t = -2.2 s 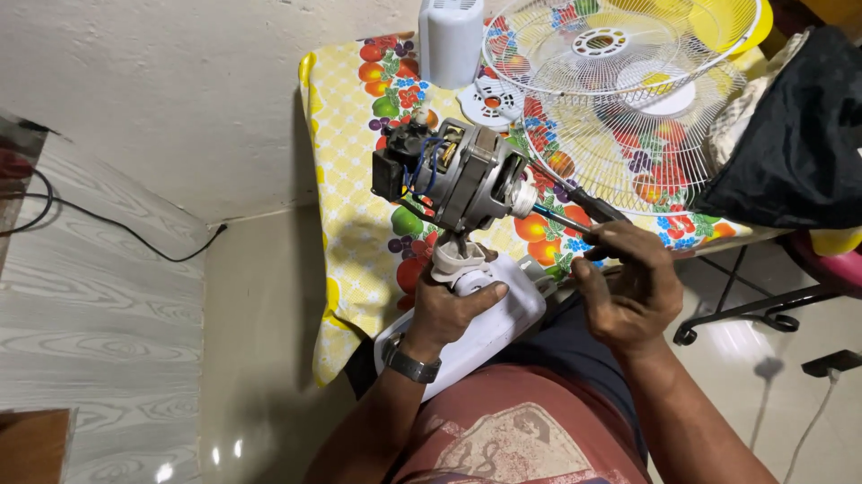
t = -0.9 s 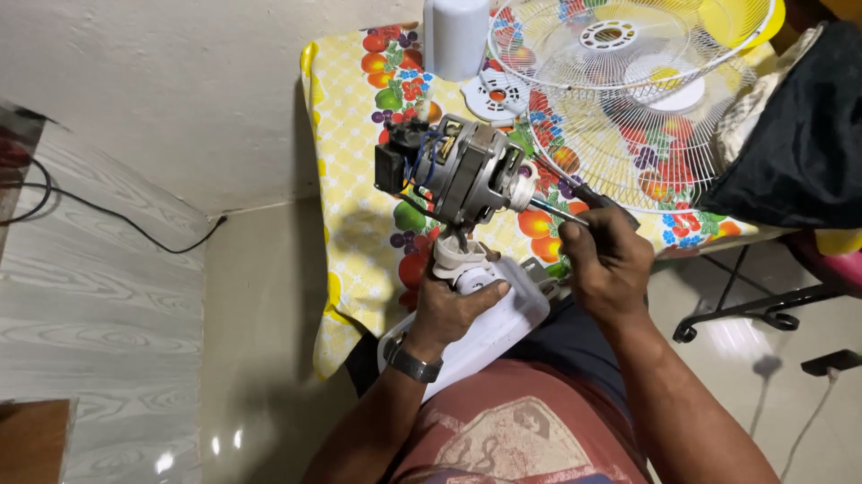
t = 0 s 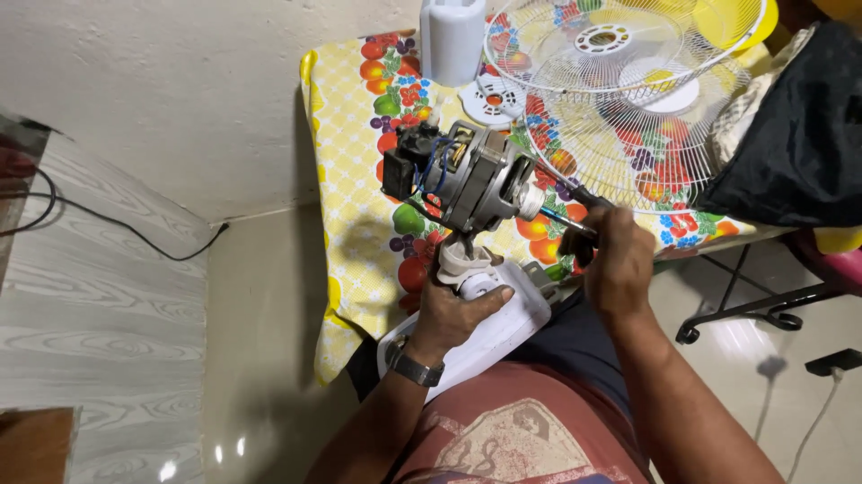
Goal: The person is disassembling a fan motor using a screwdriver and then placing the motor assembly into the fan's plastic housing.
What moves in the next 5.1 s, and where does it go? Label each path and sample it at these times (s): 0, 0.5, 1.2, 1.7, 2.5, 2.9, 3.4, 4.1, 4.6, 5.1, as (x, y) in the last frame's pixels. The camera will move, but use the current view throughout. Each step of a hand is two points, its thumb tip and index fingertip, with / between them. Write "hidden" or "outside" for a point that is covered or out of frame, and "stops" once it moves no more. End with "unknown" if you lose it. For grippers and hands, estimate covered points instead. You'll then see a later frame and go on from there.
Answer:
fan motor on white plastic base: (471, 188) (473, 186) (492, 201) (499, 203) (505, 208) (503, 205) (520, 210) (550, 235) (528, 218) (528, 218)
left hand: (507, 288)/(487, 255) (509, 290)/(492, 259) (519, 298)/(495, 263) (521, 306)/(506, 278) (528, 306)/(511, 274) (526, 304)/(511, 279) (532, 308)/(520, 276) (543, 328)/(531, 286) (536, 314)/(526, 283) (537, 316)/(526, 275)
right hand: (607, 207)/(566, 242) (587, 218)/(575, 239) (590, 106)/(526, 101) (544, 113)/(489, 98) (527, 122)/(486, 109) (495, 115)/(490, 106) (503, 106)/(512, 111) (446, 85)/(457, 169) (494, 117)/(510, 132) (507, 111)/(540, 124)

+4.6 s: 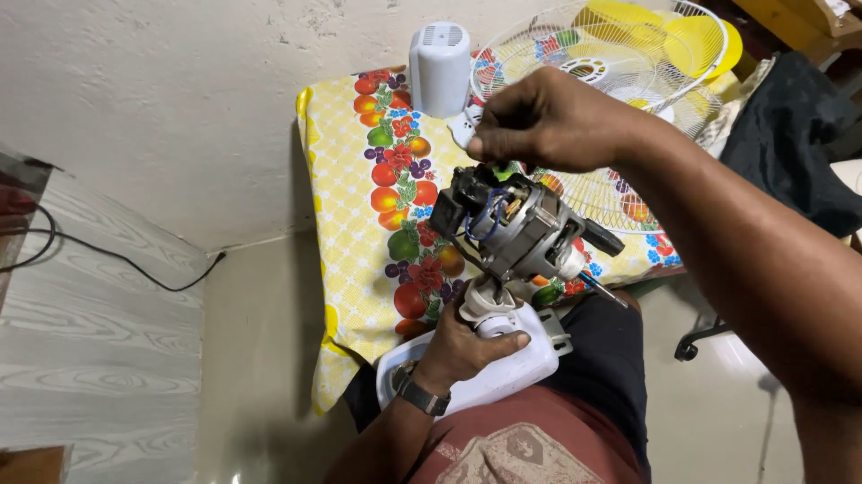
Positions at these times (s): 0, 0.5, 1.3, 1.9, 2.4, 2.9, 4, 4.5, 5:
fan motor on white plastic base: (512, 242) (512, 242) (473, 225) (477, 225) (471, 224) (462, 220) (464, 222) (463, 217) (462, 225)
left hand: (524, 336)/(514, 305) (525, 337)/(513, 298) (507, 325)/(486, 294) (509, 319)/(493, 294) (505, 320)/(486, 289) (500, 314)/(481, 286) stops
right hand: (471, 151)/(487, 163) (483, 144)/(514, 155) (562, 204)/(573, 235) (572, 250)/(577, 297) (588, 253)/(570, 297) (589, 241)/(556, 262) (580, 239)/(547, 286) (561, 249)/(558, 239) (573, 221)/(549, 259)

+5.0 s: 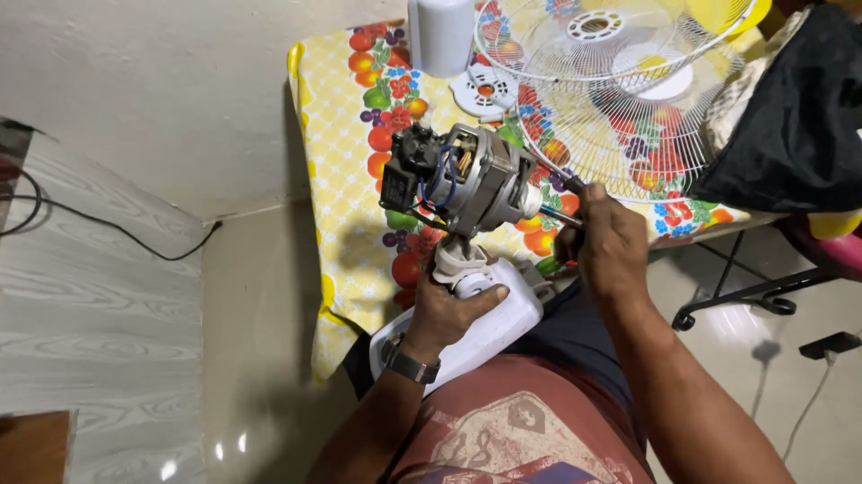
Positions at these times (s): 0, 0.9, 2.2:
fan motor on white plastic base: (469, 191) (459, 170) (470, 179)
left hand: (505, 286)/(487, 258) (509, 270)/(484, 232) (449, 207)/(383, 113)
right hand: (589, 188)/(560, 229) (558, 267)/(556, 223) (569, 260)/(524, 220)

